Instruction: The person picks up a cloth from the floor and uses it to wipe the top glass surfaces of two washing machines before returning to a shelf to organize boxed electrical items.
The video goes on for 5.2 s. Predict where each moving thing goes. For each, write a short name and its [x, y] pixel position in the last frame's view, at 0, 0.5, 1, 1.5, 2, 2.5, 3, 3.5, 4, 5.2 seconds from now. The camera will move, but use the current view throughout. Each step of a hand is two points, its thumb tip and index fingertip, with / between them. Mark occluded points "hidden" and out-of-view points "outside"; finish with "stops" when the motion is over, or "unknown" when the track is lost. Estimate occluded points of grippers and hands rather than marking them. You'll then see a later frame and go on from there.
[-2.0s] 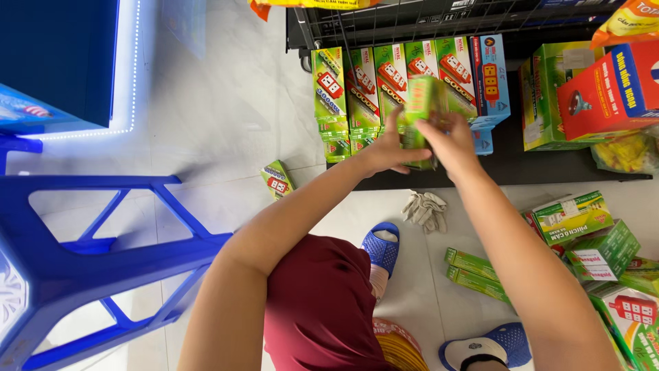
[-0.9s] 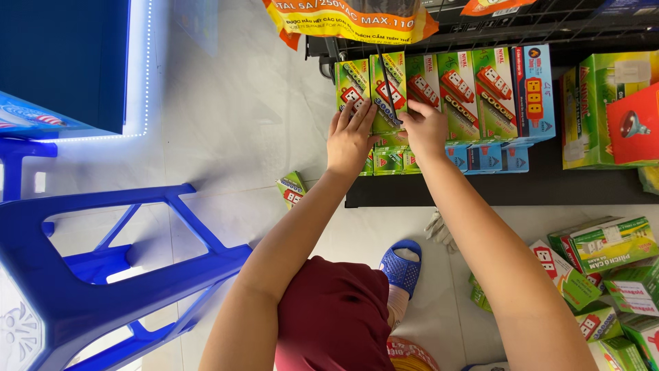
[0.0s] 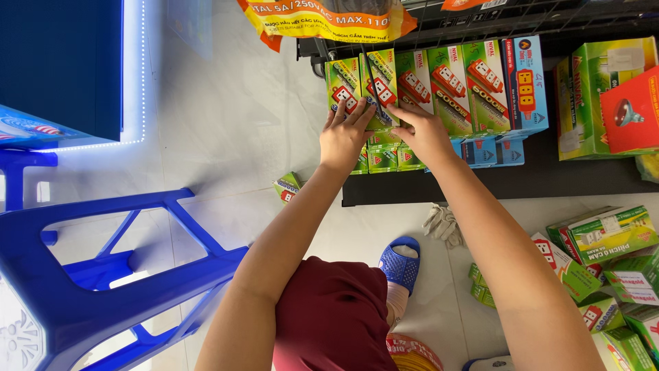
white and green socket box: [563, 267] [563, 267] [563, 267] [563, 267] [561, 265] [548, 241] [524, 230] stops
lime green 3000W socket box: [477, 274] [477, 274] [477, 274] [477, 274] [477, 274] [477, 274] [484, 270] [496, 254] [531, 182] [414, 86]
left hand: [372, 134]/[372, 105] [369, 137]/[371, 108] [368, 140]/[369, 109] [382, 141]/[380, 105] [484, 156]/[510, 133] [501, 186]/[526, 166] [485, 182]/[503, 166] [473, 179]/[486, 162] [512, 185]/[508, 183] [398, 140]/[400, 100]
right hand: [392, 131]/[389, 105] [392, 131]/[390, 110] [394, 136]/[392, 105] [538, 181]/[543, 170] [528, 265]/[550, 233] [564, 231]/[539, 221] [486, 284]/[492, 261] [503, 278]/[512, 253] [626, 202]/[631, 173] [428, 111]/[434, 96]

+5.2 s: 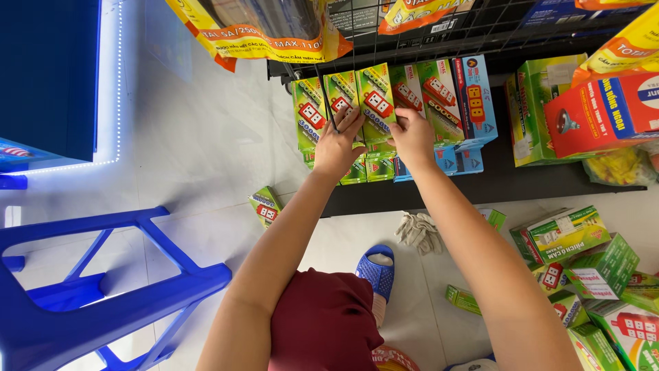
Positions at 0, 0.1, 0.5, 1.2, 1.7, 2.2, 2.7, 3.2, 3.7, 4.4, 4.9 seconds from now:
lime green 3000W socket box: [551, 276] [551, 276] [551, 276] [551, 276] [551, 276] [551, 276] [551, 276] [551, 276] [556, 284] [524, 262] [483, 174]
left hand: [363, 153]/[361, 115] [366, 151]/[365, 116] [368, 146]/[366, 115] [366, 147]/[368, 114] [373, 154]/[374, 115] [457, 177]/[484, 156] [508, 193]/[537, 177] [528, 250]/[551, 237] [491, 237]/[511, 224] [465, 247]/[537, 208] [447, 201]/[451, 149]
right hand: [389, 125]/[394, 111] [389, 128]/[395, 110] [385, 131]/[389, 112] [390, 132]/[389, 115] [458, 189]/[460, 167] [566, 265]/[610, 258] [565, 290]/[598, 299] [508, 266]/[568, 283] [516, 281]/[563, 290] [533, 293]/[555, 257] [469, 207]/[480, 192]

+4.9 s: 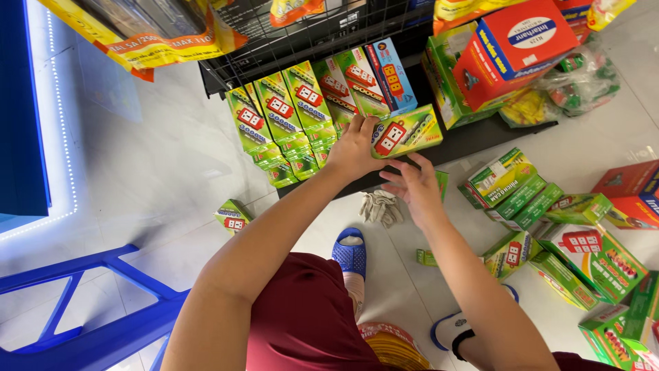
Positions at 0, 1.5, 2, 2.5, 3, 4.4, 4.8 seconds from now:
lime green 3000W socket box: [406, 133] [337, 81] stops
lime green 3000W socket box: [579, 208] [579, 208] [579, 208] [579, 208] [577, 210] [412, 111] [376, 78]
left hand: [386, 166]/[377, 120] [336, 127]/[328, 99] [337, 125]/[326, 99] [348, 118]/[336, 97] [427, 168]/[422, 167] [411, 118]/[401, 111] [368, 111]/[355, 84]
right hand: [406, 166]/[414, 153] [341, 119]/[339, 93] [342, 123]/[341, 92] [423, 137]/[428, 116] [555, 213]/[588, 203] [435, 138]/[430, 131] [396, 93]/[396, 91]

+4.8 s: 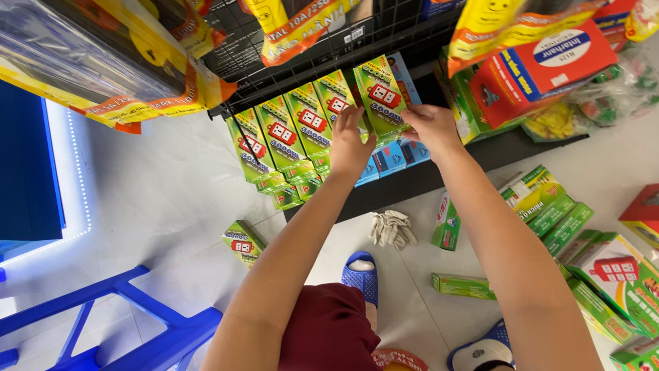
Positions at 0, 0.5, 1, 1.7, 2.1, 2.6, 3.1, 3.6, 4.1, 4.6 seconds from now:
lime green 3000W socket box: [463, 286] [463, 286] [463, 286] [463, 286] [463, 286] [463, 286] [463, 286] [462, 277] [487, 280] [470, 174]
left hand: [373, 135]/[359, 106] [372, 148]/[360, 111] [372, 139]/[362, 108] [398, 147]/[403, 111] [448, 166]/[467, 134] [448, 178]/[469, 149] [441, 180]/[462, 154] [429, 186]/[451, 160] [412, 186]/[431, 160] [414, 191]/[417, 178]
right hand: [404, 114]/[405, 111] [396, 111]/[399, 107] [395, 111]/[396, 106] [539, 185]/[535, 184] [546, 232]/[566, 228] [538, 238]/[570, 236] [554, 248]/[565, 243] [484, 293]/[482, 269] [513, 287]/[507, 270] [495, 197]/[484, 192]

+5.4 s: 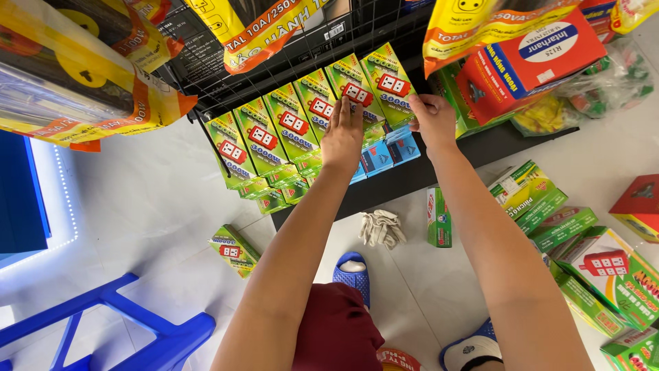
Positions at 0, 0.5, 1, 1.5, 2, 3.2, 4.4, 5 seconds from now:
lime green 3000W socket box: [589, 303] [589, 303] [589, 303] [589, 303] [589, 303] [583, 300] [544, 254] [331, 184]
left hand: [348, 133]/[356, 102] [344, 135]/[355, 107] [343, 134]/[356, 107] [343, 135]/[355, 105] [372, 141]/[374, 103] [447, 203]/[475, 181] [336, 203]/[346, 180] [282, 193]/[288, 184]
right hand: [412, 97]/[417, 100] [407, 94]/[410, 85] [407, 92]/[410, 82] [422, 96]/[420, 85] [502, 181]/[492, 180] [525, 273]/[544, 266] [570, 245]/[577, 228] [369, 186]/[365, 166]

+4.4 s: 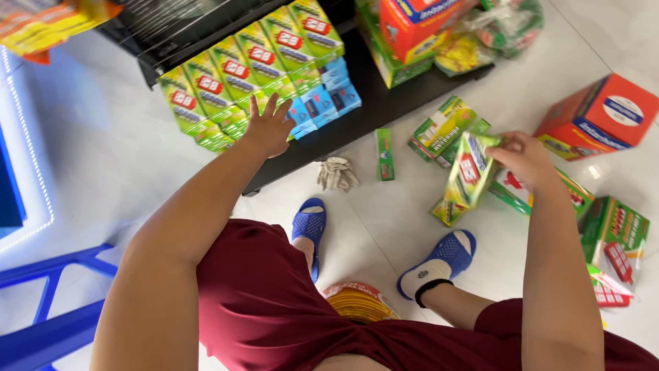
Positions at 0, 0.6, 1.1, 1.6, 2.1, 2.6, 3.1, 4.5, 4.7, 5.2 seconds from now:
lime green 3000W socket box: [471, 169] [273, 116] [240, 145] [243, 143] [242, 145] [235, 147] stops
lime green 3000W socket box: [449, 209] [449, 209] [449, 209] [449, 209] [449, 209] [449, 209] [461, 197] [281, 103] stops
left hand: [286, 143]/[294, 122] [231, 129]/[241, 129] [222, 167]/[208, 150] [230, 162]/[213, 149] [229, 153]/[211, 151] [282, 137]/[279, 119] [344, 140]/[355, 124] [266, 135]/[253, 114] [264, 132]/[259, 116] [269, 132]/[261, 116]
right hand: [487, 155]/[494, 143] [307, 115]/[305, 102] [266, 143]/[266, 134] [267, 141]/[268, 126] [295, 149]/[298, 126] [472, 145]/[473, 144] [448, 200]/[493, 197] [292, 118]/[311, 122] [291, 119]/[310, 120] [288, 123]/[307, 120]

